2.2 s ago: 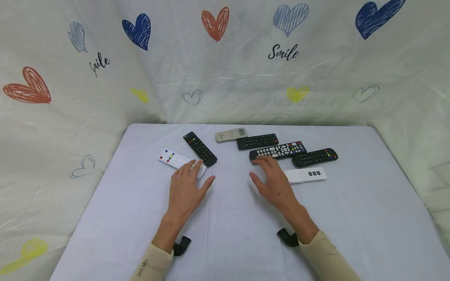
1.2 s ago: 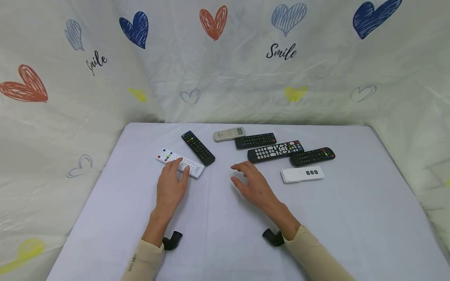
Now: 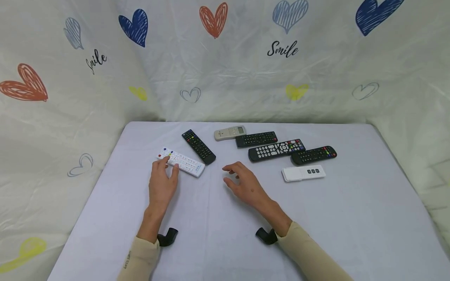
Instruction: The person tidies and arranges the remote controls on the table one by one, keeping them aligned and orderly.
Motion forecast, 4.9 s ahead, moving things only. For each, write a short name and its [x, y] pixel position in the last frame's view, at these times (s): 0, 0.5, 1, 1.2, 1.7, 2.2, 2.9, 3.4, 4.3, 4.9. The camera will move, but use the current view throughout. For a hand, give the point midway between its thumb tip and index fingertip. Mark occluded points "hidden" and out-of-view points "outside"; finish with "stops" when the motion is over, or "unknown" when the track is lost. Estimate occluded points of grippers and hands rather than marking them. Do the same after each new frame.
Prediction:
left hand: [178, 162] [175, 162] [172, 161] [171, 160] [168, 160] [166, 159] [164, 158] [164, 157] [167, 158] [169, 158]
right hand: [229, 175] [225, 175] [222, 174] [222, 174] [219, 174] [216, 174] [214, 175] [212, 175] stops

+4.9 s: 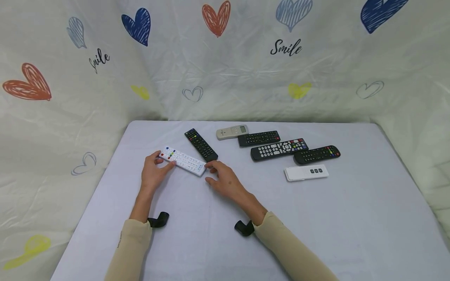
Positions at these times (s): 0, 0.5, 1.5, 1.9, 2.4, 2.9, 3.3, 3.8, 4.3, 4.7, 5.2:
white remote with colored buttons: [184, 161] [184, 162] [184, 166] [186, 166] [187, 169] [189, 171] [190, 171] [189, 174] [187, 176] stops
left hand: [171, 157] [172, 158] [174, 160] [176, 159] [179, 158] [182, 157] [184, 157] [188, 158] stops
right hand: [211, 173] [210, 174] [206, 177] [207, 177] [204, 183] [203, 187] [202, 187] [199, 189] [197, 192] stops

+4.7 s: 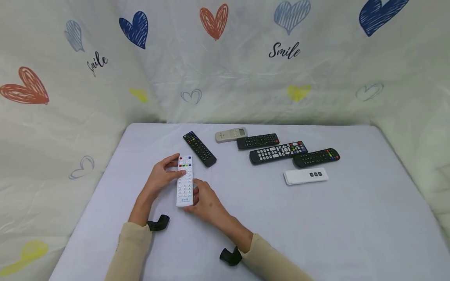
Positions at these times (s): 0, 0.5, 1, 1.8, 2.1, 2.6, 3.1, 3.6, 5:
white remote with colored buttons: [185, 180] [185, 181] [183, 182] [180, 184] stops
right hand: [194, 195] [194, 196] [190, 197] [186, 198] stops

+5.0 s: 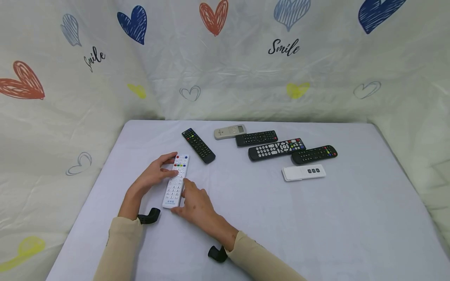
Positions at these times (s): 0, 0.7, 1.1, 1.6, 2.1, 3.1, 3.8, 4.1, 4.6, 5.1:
left hand: [182, 163] [182, 159] [183, 154] [182, 148] [184, 144] [188, 138] [190, 137] stops
right hand: [183, 195] [184, 191] [191, 179] [202, 168] [212, 161] [219, 158] stops

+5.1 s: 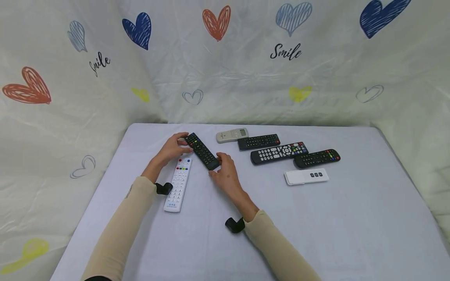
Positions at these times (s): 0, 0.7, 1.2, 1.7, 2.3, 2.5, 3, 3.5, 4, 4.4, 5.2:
slim black remote control: [202, 151] [202, 152] [202, 153] [201, 153] [202, 155] [203, 156] [203, 159] [204, 162] [203, 165] [203, 168] [203, 171]
left hand: [195, 141] [196, 141] [196, 142] [196, 140] [198, 142] [200, 142] [202, 144] [205, 147] [206, 148] [207, 150] [210, 153]
right hand: [219, 164] [218, 165] [217, 167] [217, 167] [215, 170] [215, 172] [215, 174] [213, 177] [212, 179] [211, 182] [211, 185]

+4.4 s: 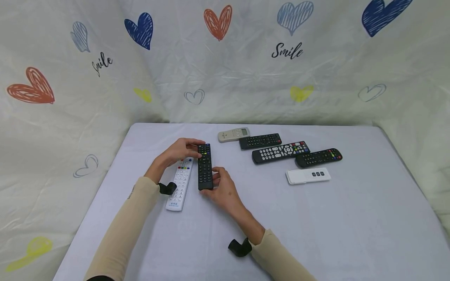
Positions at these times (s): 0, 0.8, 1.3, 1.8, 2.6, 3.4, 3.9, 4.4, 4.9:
slim black remote control: [205, 167] [205, 170] [206, 171] [205, 174] [203, 178] [201, 180] stops
left hand: [209, 149] [211, 153] [212, 154] [212, 155] [211, 160] stops
right hand: [213, 181] [212, 184] [212, 185] [212, 186] [209, 192] [206, 194] [205, 195] [206, 195] [207, 187]

